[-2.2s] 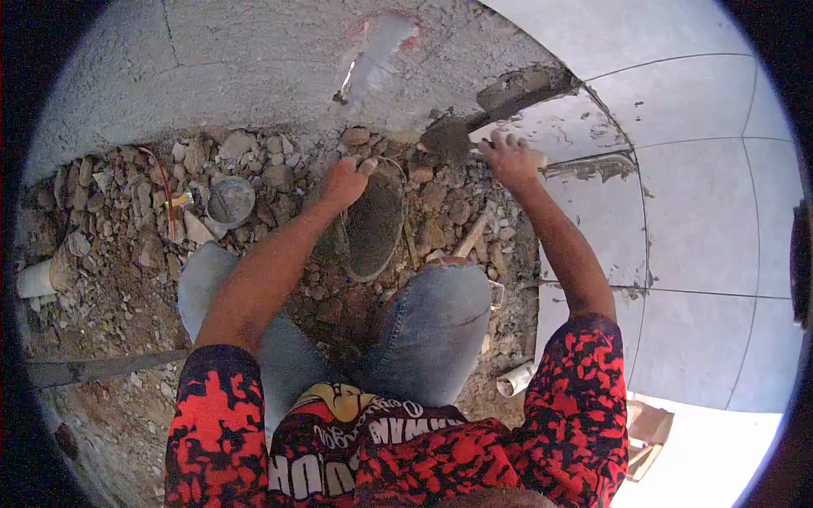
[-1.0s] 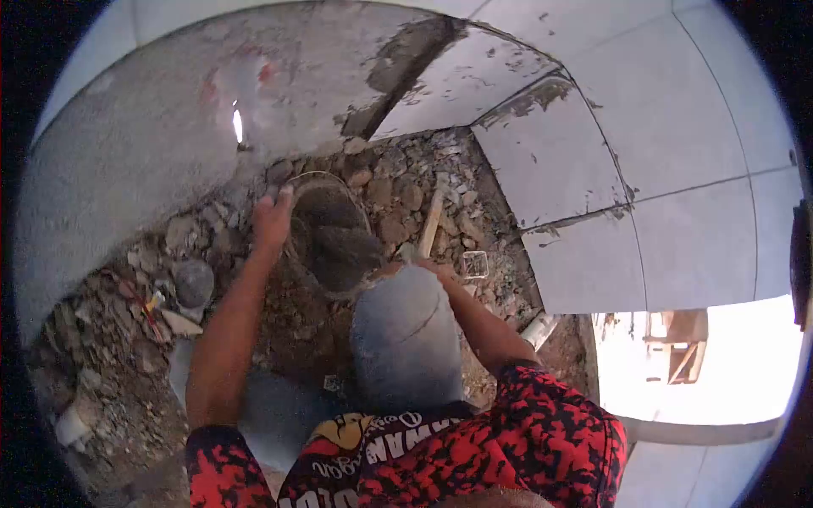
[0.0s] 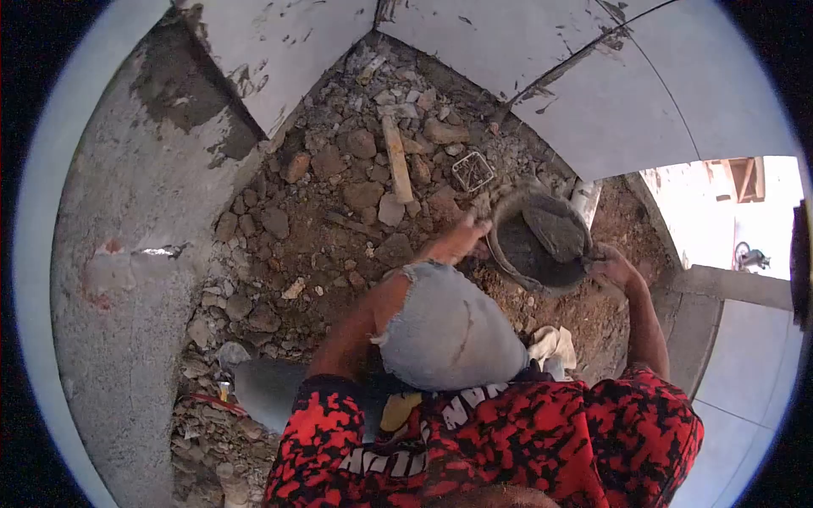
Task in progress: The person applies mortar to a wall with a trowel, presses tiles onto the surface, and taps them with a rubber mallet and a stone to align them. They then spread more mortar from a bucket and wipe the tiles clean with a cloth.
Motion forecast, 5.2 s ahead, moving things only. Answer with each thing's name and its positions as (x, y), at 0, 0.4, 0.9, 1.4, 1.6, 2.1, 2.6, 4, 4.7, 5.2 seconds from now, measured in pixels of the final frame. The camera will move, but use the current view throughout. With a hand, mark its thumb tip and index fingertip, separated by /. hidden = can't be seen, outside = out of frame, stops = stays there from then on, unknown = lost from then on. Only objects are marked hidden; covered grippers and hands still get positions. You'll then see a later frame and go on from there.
gray mortar bucket: (539, 240) (550, 261) stops
wooden-handled trowel: (569, 241) (572, 284) stops
wooden-handled hammer: (395, 152) (395, 152) (395, 152) (406, 147) (412, 109) (426, 112) (408, 59) outside outside outside
left hand: (489, 217)/(476, 215) (410, 208)/(399, 202) (203, 104)/(192, 114) unknown
right hand: (587, 268)/(582, 252) (529, 212)/(530, 199) (383, 138)/(391, 120) (408, 95)/(418, 94) (420, 74)/(431, 74) (488, 131)/(467, 113) (473, 107)/(460, 94) (485, 38)/(473, 27) (516, 28)/(504, 17) (481, 41)/(472, 30)

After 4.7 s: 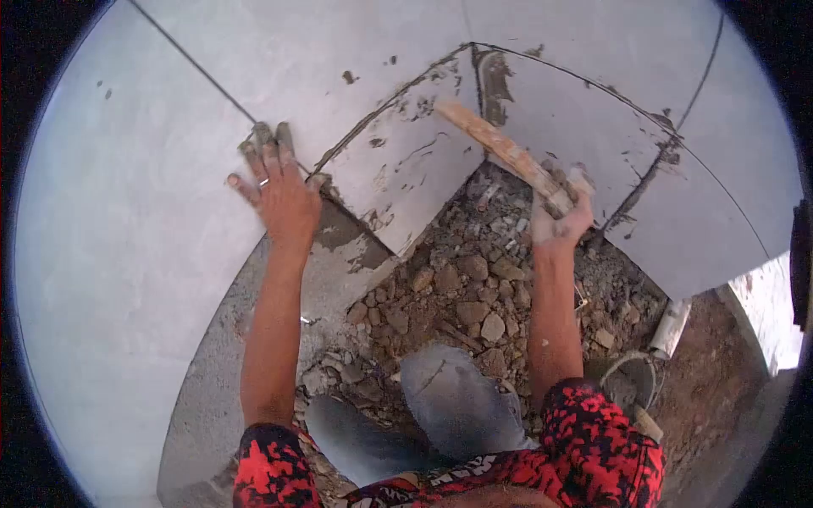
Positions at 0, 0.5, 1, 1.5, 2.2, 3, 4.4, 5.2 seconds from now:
wooden-handled hammer: (511, 154) (479, 177) (463, 178) (458, 198) (475, 186) (490, 158) (487, 158) (461, 217)
right hand: (571, 179)/(562, 168) (540, 201)/(536, 188) (524, 203)/(521, 191) (521, 224)/(525, 206) (532, 207)/(533, 197) (543, 178)/(548, 168) (539, 189)/(544, 172) (523, 239)/(520, 229)

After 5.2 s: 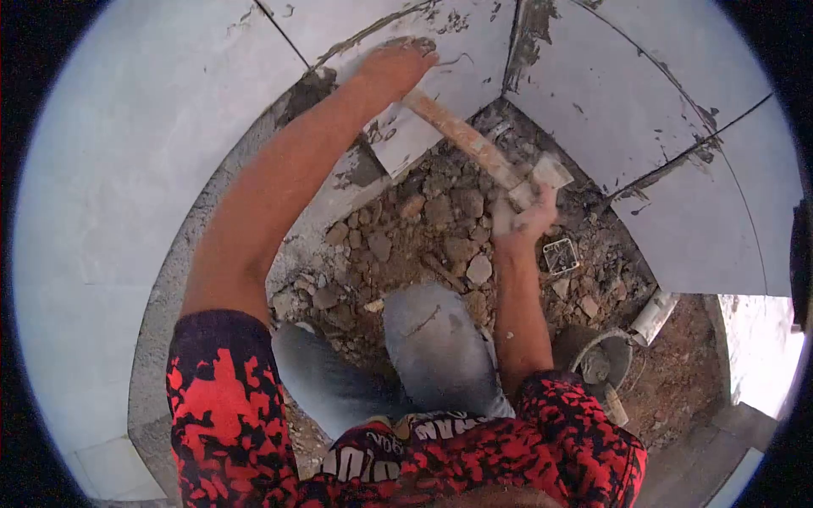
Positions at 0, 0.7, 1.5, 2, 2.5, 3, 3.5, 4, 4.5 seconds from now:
wooden-handled hammer: (474, 145) (472, 176) (462, 170) (474, 166) (471, 168) (460, 169) (502, 126) (513, 160) (482, 168)
right hand: (538, 183)/(535, 172) (509, 210)/(522, 197) (516, 199)/(519, 187) (524, 198)/(518, 185) (524, 202)/(517, 189) (521, 202)/(513, 192) (562, 165)/(555, 154) (562, 188)/(554, 177) (534, 191)/(522, 178)

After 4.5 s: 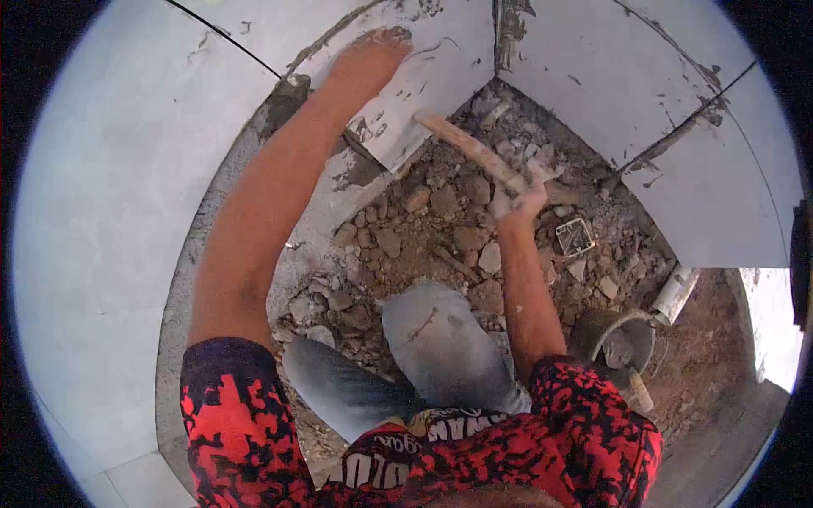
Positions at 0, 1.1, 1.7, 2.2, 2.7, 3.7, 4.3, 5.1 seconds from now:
wooden-handled hammer: (480, 154) (582, 277) (582, 273) (561, 287) (592, 306) (489, 204) (485, 180) (472, 181)
left hand: (385, 60)/(404, 44) outside outside unknown
right hand: (536, 172)/(523, 160) (584, 272)/(596, 257) (586, 270)/(596, 257) (571, 262)/(573, 253) (605, 265)/(613, 262) (528, 225)/(517, 223) (521, 201)/(517, 197) (511, 207)/(503, 200)

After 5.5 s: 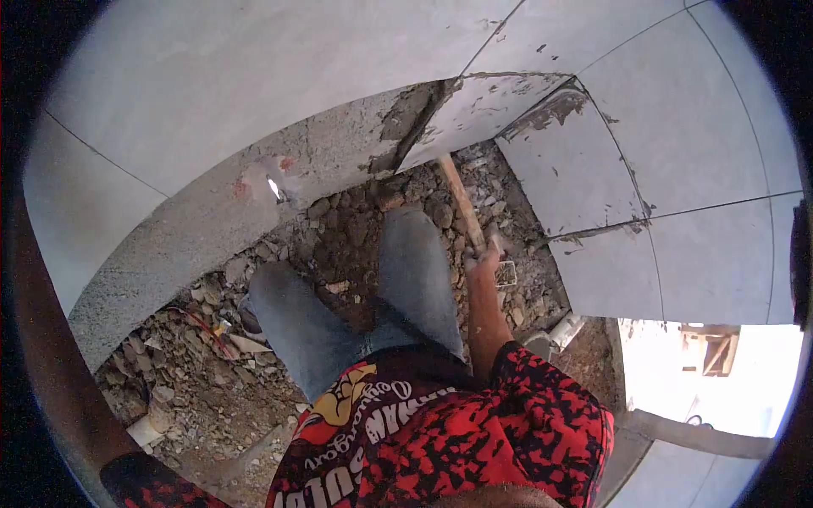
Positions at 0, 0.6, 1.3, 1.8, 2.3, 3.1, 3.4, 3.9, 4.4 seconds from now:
wooden-handled hammer: (466, 208) (448, 215) (460, 201) (482, 202) (477, 200) (476, 199) (478, 207) (490, 299) (501, 306)
right hand: (492, 233)/(487, 226) (472, 241)/(467, 240) (479, 234)/(474, 234) (488, 227)/(483, 227) (488, 226)/(483, 228) (486, 230)/(481, 227) (485, 230)/(478, 227) (475, 296)/(471, 296) (464, 295)/(468, 299)

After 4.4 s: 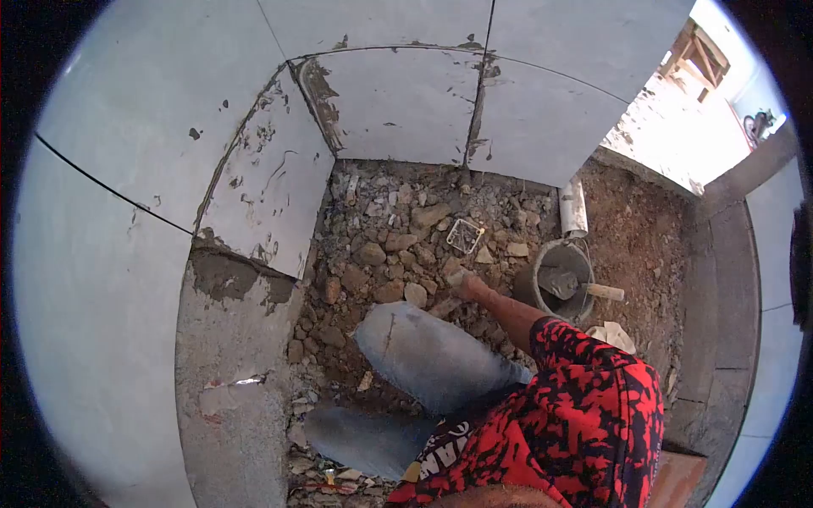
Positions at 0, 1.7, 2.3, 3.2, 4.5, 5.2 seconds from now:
wooden-handled hammer: (446, 304) (393, 331) (431, 313) (441, 309) (431, 310) (465, 182)
right hand: (452, 289)/(461, 285) (614, 268)/(615, 256) (454, 301)/(447, 287) (485, 309)/(487, 304) (449, 305)/(455, 299) (591, 210)/(594, 201)

